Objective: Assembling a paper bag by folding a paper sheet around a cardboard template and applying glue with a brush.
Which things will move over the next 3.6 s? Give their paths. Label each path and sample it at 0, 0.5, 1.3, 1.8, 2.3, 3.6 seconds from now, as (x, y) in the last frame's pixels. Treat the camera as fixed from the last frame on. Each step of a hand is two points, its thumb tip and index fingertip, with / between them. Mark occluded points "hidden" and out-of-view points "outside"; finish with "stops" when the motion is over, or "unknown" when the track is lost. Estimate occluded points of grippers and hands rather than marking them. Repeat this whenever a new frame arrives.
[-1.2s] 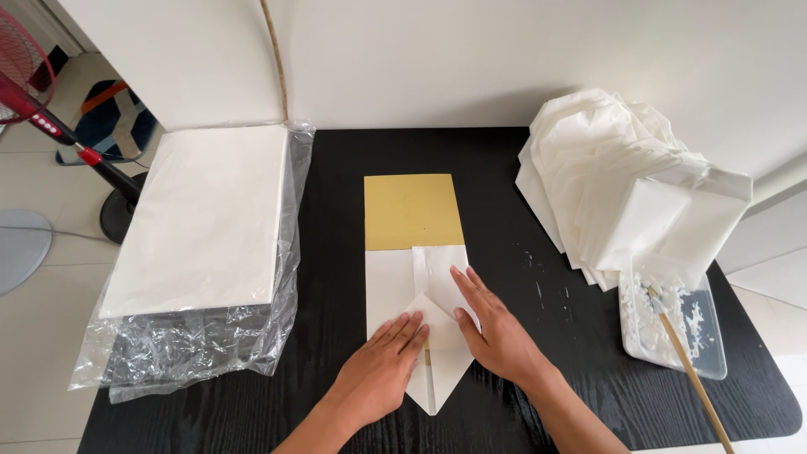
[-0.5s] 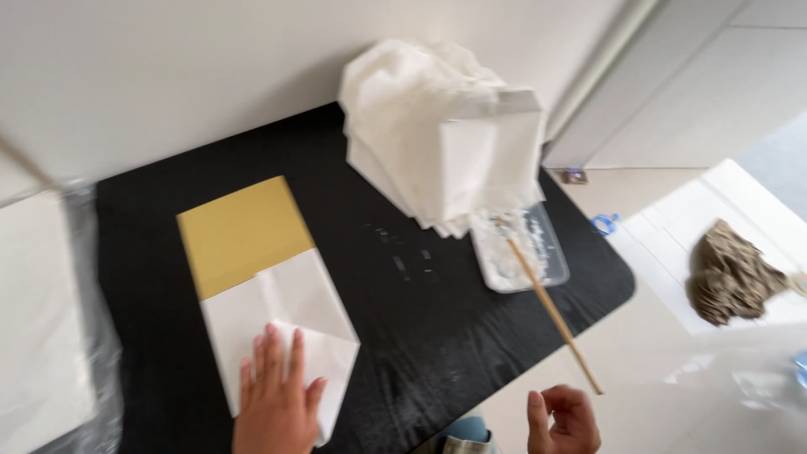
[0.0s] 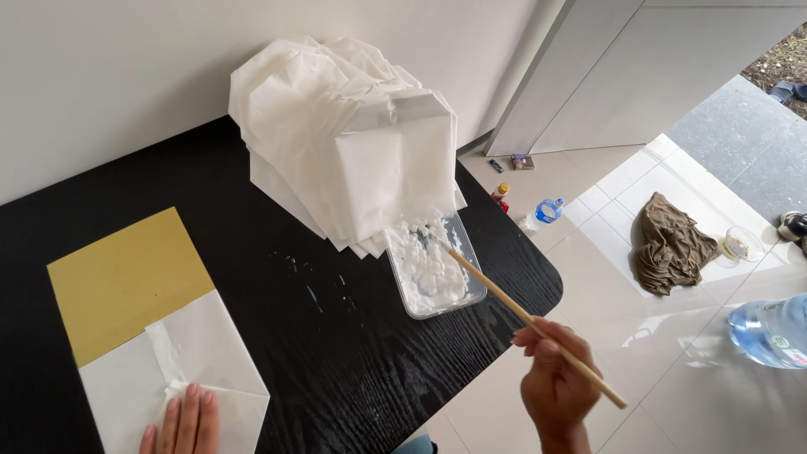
wooden glue brush: (526, 319) (529, 300) (419, 314) (312, 343) (466, 328) (432, 340)
white folded paper bag: (174, 385) (174, 385) (174, 385) (174, 385) (190, 408) (185, 418)
left hand: (243, 441)/(205, 392) (207, 428)/(206, 398) outside/(204, 450) (193, 437)/(161, 413) (190, 421)/(169, 420) (165, 425)/(167, 421)
right hand: (541, 339)/(534, 321) (553, 313)/(539, 303) (485, 308)/(464, 305) (390, 332)/(369, 329) (521, 348)/(507, 331) (209, 407)/(217, 388)

